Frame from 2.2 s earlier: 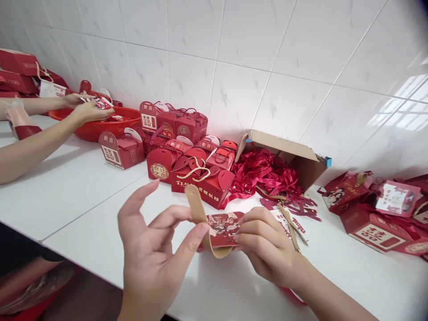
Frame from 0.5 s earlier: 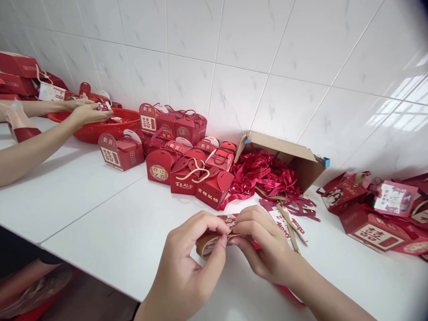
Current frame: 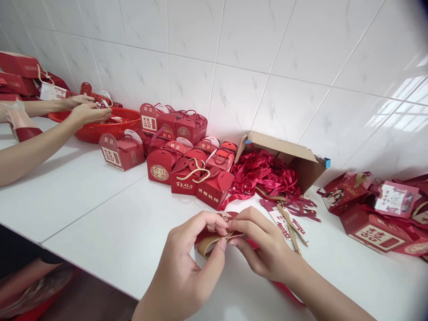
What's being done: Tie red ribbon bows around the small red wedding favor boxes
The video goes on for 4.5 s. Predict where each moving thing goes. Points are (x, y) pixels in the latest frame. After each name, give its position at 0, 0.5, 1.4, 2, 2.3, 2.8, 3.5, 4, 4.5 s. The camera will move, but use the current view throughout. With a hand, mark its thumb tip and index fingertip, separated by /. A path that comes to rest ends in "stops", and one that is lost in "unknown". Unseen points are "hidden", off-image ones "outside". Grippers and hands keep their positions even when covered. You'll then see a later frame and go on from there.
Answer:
red illustrated gift box with tan strap: (221, 235) (221, 236) (236, 240) (342, 198) stops
red satin ribbon: (288, 292) (288, 292) (288, 292) (288, 292) (288, 292) (281, 256) (254, 238) (316, 226) hidden
small red favor box with rounded flaps: (216, 188) (216, 188) (216, 188) (216, 188) (216, 188) (216, 188) (200, 210) (207, 214) (222, 247)
left hand: (222, 242)/(226, 235) (226, 238)/(225, 227) (228, 234)/(180, 181) (228, 217)/(191, 177) (220, 209)/(193, 179) (212, 208)/(207, 197) (206, 205)/(189, 189) (200, 209)/(205, 200) (208, 219)/(218, 219)
right hand: (235, 239)/(225, 229) (238, 235)/(234, 236) (248, 211)/(253, 220) (392, 171)/(381, 168) (294, 203)/(290, 205) (255, 226)/(259, 228) (236, 209)/(243, 208) (350, 149)/(365, 174) (249, 205)/(250, 215)

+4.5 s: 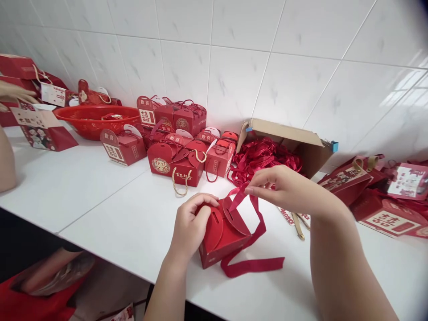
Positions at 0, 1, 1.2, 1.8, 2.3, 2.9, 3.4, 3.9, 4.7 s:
red satin ribbon: (253, 239) (257, 243) (257, 243) (259, 245) (257, 247) (241, 222) (236, 227) (231, 234) (225, 232)
small red favor box with rounded flaps: (224, 234) (226, 240) (226, 240) (227, 242) stops
left hand: (208, 207)/(218, 207) (224, 217)/(230, 221) (225, 218)/(228, 223) (226, 225)/(229, 227) (222, 215)/(225, 220) (213, 205)/(215, 209) (206, 190)/(206, 212) (196, 190)/(200, 213) (195, 189)/(199, 212)
right hand: (247, 192)/(249, 202) (245, 205)/(254, 220) (245, 208)/(252, 221) (245, 209)/(259, 219) (242, 206)/(236, 206) (242, 180)/(246, 196) (243, 200)/(243, 211) (219, 213)/(220, 224) (223, 214)/(218, 226)

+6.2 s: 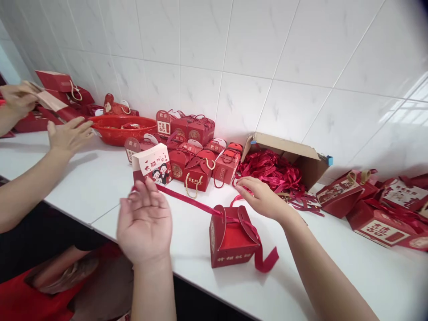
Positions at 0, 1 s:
red satin ribbon: (217, 212) (255, 231)
left hand: (129, 195)/(135, 195) (151, 305)/(162, 265)

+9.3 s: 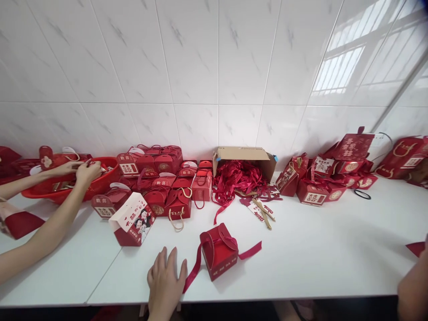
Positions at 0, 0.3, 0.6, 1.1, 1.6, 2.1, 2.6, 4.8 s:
small red favor box with rounded flaps: (219, 251) (219, 251) (219, 251) (219, 251) (226, 244) (235, 242) stops
left hand: (181, 261)/(175, 250) (181, 260)/(176, 250) (180, 259)/(176, 250) (180, 256)/(176, 249) (216, 252)/(214, 243) (213, 254)/(214, 260) (210, 241)/(209, 230) outside

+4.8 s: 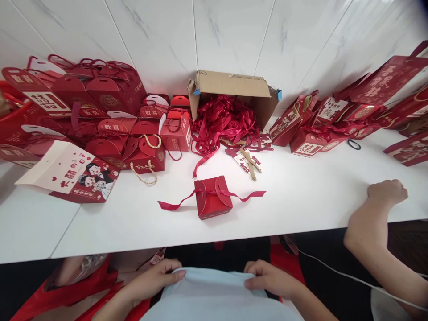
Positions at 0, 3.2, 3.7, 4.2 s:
right hand: (246, 285)/(252, 290) (379, 167)/(362, 155) unknown

